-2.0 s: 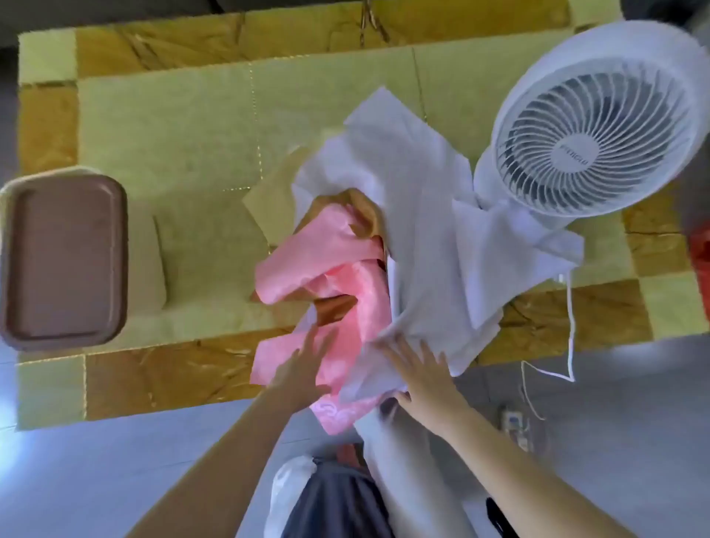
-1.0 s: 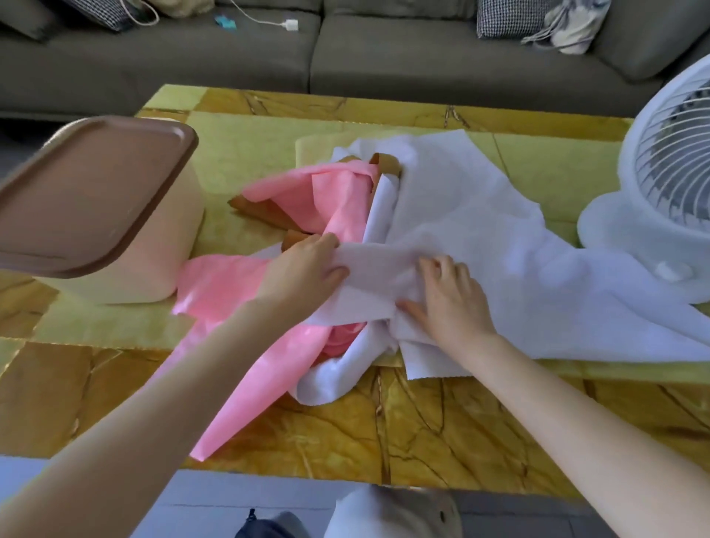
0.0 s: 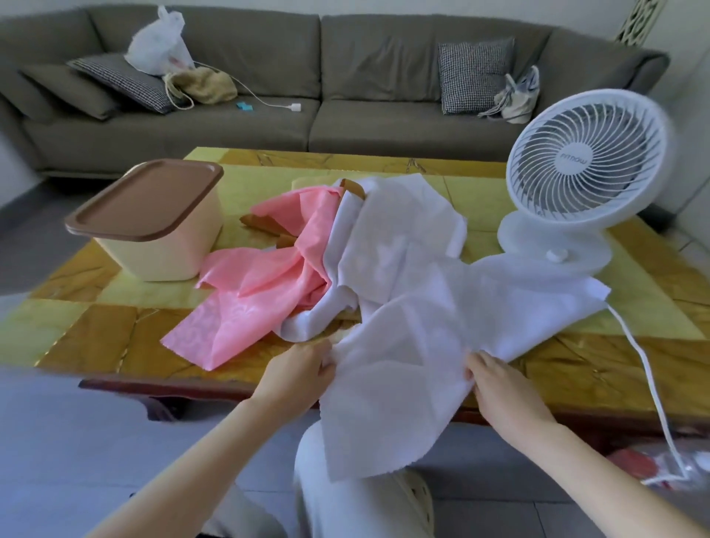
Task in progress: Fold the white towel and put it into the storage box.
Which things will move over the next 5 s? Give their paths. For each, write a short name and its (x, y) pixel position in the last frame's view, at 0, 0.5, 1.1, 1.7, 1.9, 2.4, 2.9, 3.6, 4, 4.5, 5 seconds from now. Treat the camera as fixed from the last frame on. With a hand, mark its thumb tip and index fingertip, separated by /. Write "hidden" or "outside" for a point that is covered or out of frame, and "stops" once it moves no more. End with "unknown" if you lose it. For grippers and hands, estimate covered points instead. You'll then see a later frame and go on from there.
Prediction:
white towel: (444, 338) (436, 325) (437, 326) (430, 334) (433, 335) (438, 360) (439, 387) (396, 341) (357, 338) (365, 320) (369, 327)
left hand: (331, 356)/(317, 366) (294, 301)/(286, 289) (334, 317)/(332, 304) (328, 326)/(318, 327) (360, 328)/(350, 337) (361, 329)/(364, 309) (383, 360)/(382, 348) (309, 243)/(313, 248) (305, 284)/(304, 266) (414, 441)/(399, 402) (370, 414)/(359, 415)
right hand: (477, 375)/(462, 372) (377, 341)/(386, 345) (441, 376)/(440, 329) (412, 308)/(416, 309) (459, 335)/(468, 333) (446, 317)/(440, 285) (489, 364)/(462, 339) (405, 206)/(408, 213) (342, 283)/(340, 257) (425, 444)/(418, 392) (470, 410)/(480, 419)

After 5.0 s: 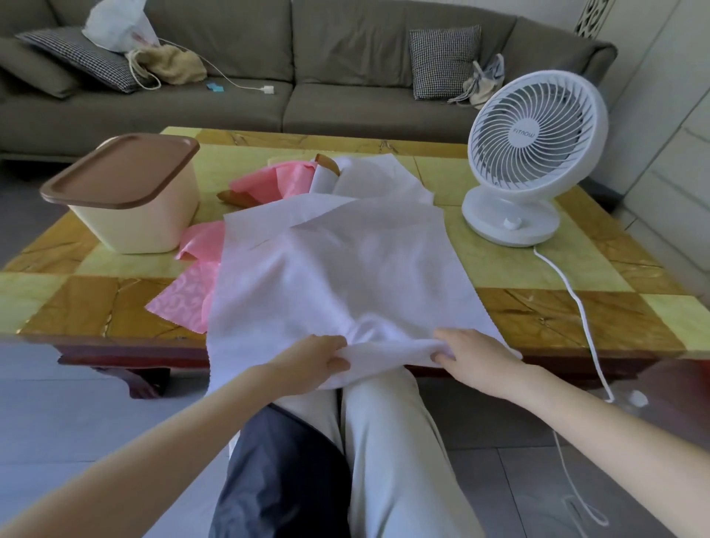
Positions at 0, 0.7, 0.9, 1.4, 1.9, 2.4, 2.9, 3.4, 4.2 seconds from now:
white towel: (344, 288) (352, 302) (347, 301) (344, 291) (346, 298) (360, 308) (365, 299) (361, 295) (339, 296)
left hand: (346, 359)/(337, 361) (288, 269)/(296, 261) (302, 267)/(292, 262) (255, 200)/(258, 197) (313, 305)/(305, 283) (320, 273)/(318, 273) (317, 226)/(318, 226) (312, 222)/(317, 218) (264, 217)/(261, 218)
right hand: (433, 350)/(442, 356) (413, 273)/(413, 252) (349, 281)/(347, 260) (336, 296)/(334, 274) (398, 295)/(400, 283) (438, 299)/(451, 303) (428, 254)/(432, 256) (419, 243)/(420, 239) (335, 229)/(341, 229)

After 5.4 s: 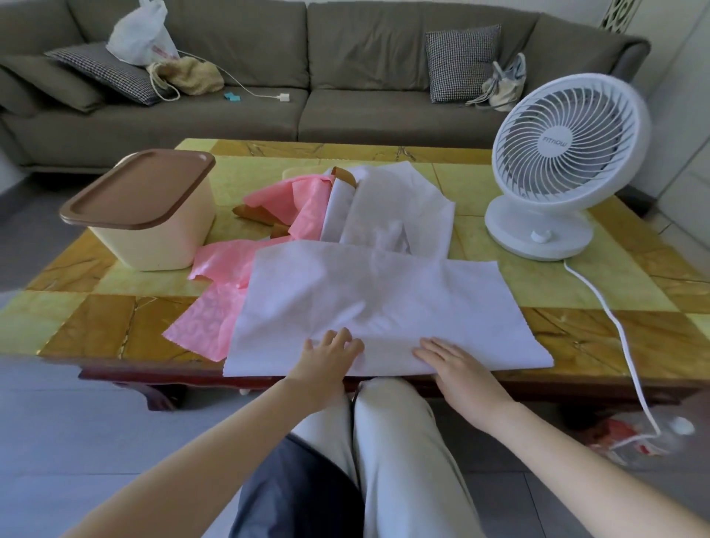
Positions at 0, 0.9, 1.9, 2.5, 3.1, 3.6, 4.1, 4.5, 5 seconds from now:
white towel: (379, 311) (389, 329) (381, 325) (382, 325) (380, 324) (398, 327) (414, 329) (412, 330) (356, 328)
left hand: (334, 370)/(357, 343) (338, 296)/(337, 292) (326, 294)/(326, 290) (254, 334)/(233, 318) (240, 309)/(234, 316) (349, 309)/(347, 290) (312, 320)/(300, 299) (308, 302)/(320, 289) (240, 333)/(249, 304)
right hand: (437, 367)/(411, 340) (434, 287)/(444, 293) (368, 311)/(360, 306) (309, 348)/(314, 316) (306, 345)/(293, 313) (347, 286)/(328, 305) (363, 333)/(366, 327) (365, 326)/(376, 312) (309, 328)/(318, 313)

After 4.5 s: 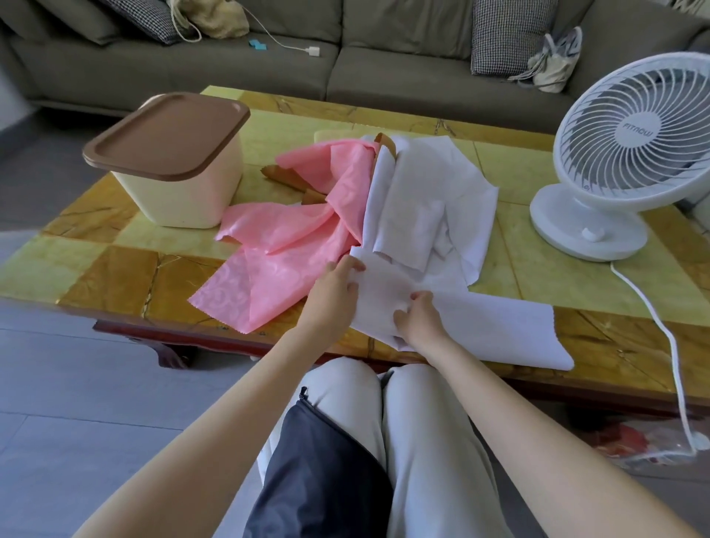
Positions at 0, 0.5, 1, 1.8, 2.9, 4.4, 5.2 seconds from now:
white towel: (455, 322) (392, 312) (375, 311) (359, 312) (347, 312) (395, 318) (397, 309)
left hand: (347, 280)/(360, 267) (270, 305)/(280, 274) (406, 321)/(406, 291) (414, 316)/(410, 295) (352, 298)/(346, 308) (428, 289)/(410, 278) (396, 339)/(393, 323)
right hand: (401, 311)/(412, 297) (343, 307)/(352, 292) (448, 317)/(456, 292) (446, 287)/(448, 270) (432, 342)/(401, 315) (436, 300)/(422, 324) (427, 311)/(432, 307)

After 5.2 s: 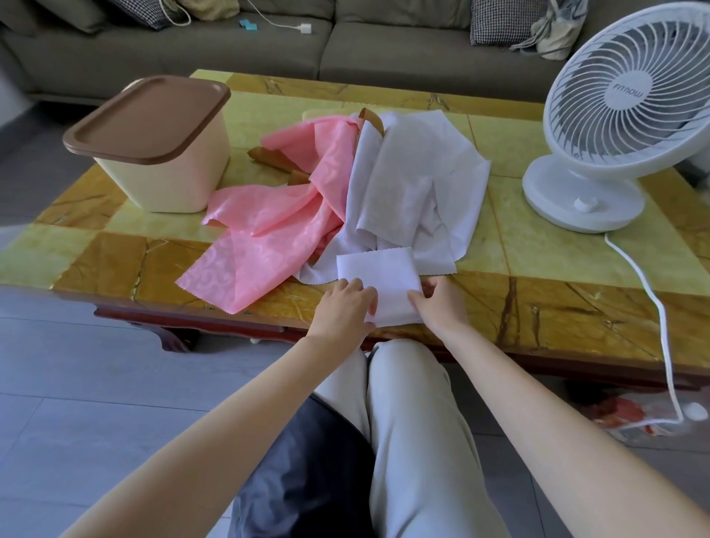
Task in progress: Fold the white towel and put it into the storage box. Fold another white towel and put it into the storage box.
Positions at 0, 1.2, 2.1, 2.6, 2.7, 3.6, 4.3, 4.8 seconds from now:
white towel: (380, 285) (241, 186) (184, 202) (216, 205) (233, 203) (290, 126) (185, 195) (179, 189)
brown box lid: (149, 119) (139, 112) outside (80, 256) (77, 262) stops
cream plastic storage box: (167, 169) (167, 169) (167, 169) (167, 169) (167, 169) (176, 203) (161, 198) (153, 178)
left hand: (378, 315)/(375, 299) (142, 170)/(149, 147) outside (141, 236)/(119, 197) (124, 198)/(111, 146) (257, 197)/(252, 186) (163, 223)/(174, 215) (209, 212)/(223, 190)
right hand: (411, 287)/(417, 283) (225, 164)/(239, 168) (161, 184)/(181, 191) (197, 187)/(213, 190) (215, 180)/(232, 183) (290, 95)/(302, 108) (194, 188)/(203, 199) (331, 222)/(332, 198)

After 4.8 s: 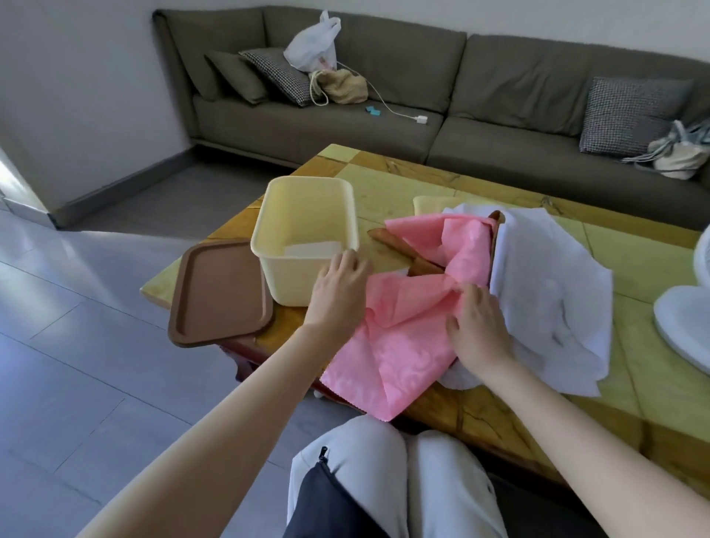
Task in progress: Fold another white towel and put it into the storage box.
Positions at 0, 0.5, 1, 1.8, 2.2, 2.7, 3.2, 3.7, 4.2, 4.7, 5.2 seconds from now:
white towel: (549, 288) (546, 287) (560, 310) (550, 317) (534, 300) (623, 257) (621, 346) outside (559, 411) (536, 380) (518, 393)
left hand: (350, 283)/(365, 265) (429, 359)/(428, 340) (513, 341)/(522, 329) (501, 350)/(512, 344) (506, 337)/(506, 334) (621, 209)/(656, 191) (550, 383)/(536, 395) outside (552, 403)/(551, 403) (498, 290)/(503, 280) (552, 488)/(551, 441)
right hand: (454, 315)/(458, 291) (529, 327)/(524, 319) (529, 336)/(525, 337) (497, 390)/(512, 346) (652, 314)/(614, 302) outside outside outside outside outside (591, 525)/(592, 465)

